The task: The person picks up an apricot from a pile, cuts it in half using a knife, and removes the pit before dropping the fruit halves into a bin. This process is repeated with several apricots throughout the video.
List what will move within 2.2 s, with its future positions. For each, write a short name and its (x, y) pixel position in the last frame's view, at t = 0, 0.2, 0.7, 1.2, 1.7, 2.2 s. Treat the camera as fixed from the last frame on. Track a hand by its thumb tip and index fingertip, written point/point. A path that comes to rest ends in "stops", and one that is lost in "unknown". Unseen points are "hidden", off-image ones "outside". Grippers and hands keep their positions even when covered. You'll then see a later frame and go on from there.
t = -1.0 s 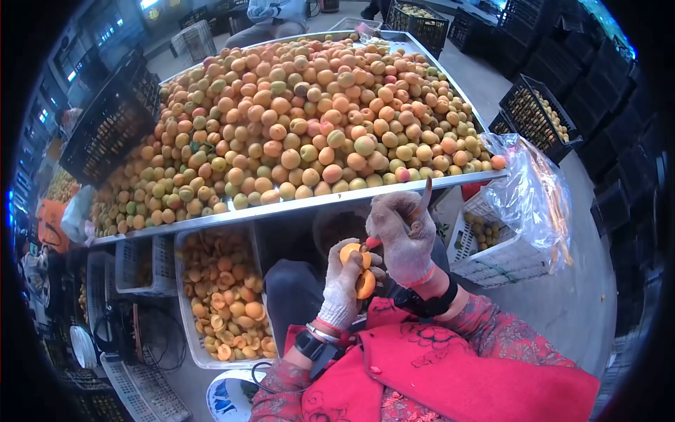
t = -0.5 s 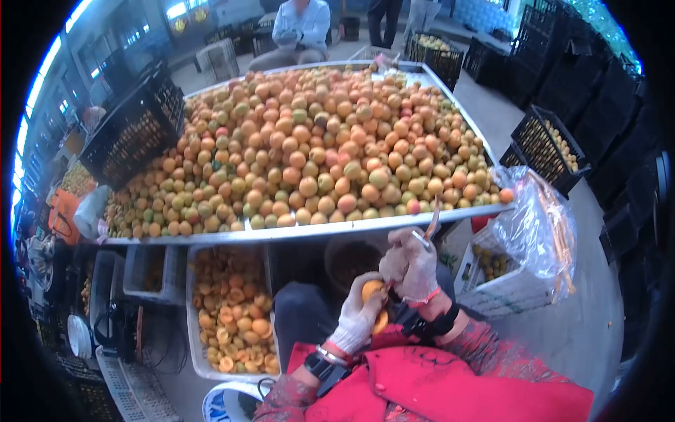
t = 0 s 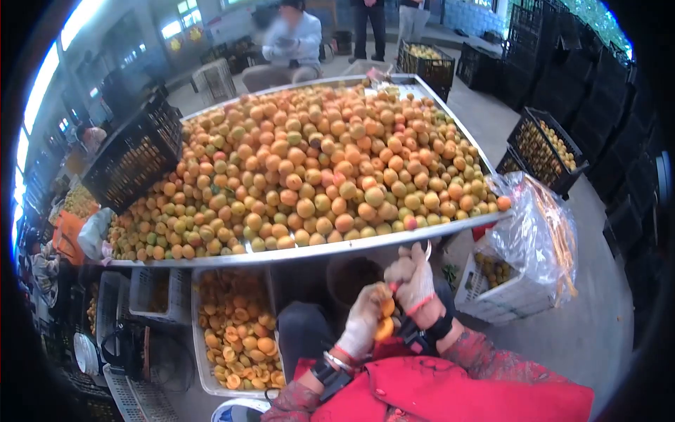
halved orange apricot: (385, 316) (372, 304) (306, 293) hidden hidden hidden
red-handled knife: (418, 264) (426, 245) (394, 245) (388, 275) (388, 252) (398, 246)
whole orange apricot: hidden hidden hidden hidden (294, 136) (308, 168)
left hand: (377, 289)/(386, 287) (348, 278)/(377, 280) (298, 275)/(305, 272) (290, 190)/(285, 177) (297, 157)/(299, 152) (312, 177)/(305, 157)
right hand: (418, 243)/(405, 252) (415, 230)/(412, 238) (377, 250)/(383, 247) (379, 283)/(379, 296) (385, 256)/(381, 259) (394, 252)/(389, 256)

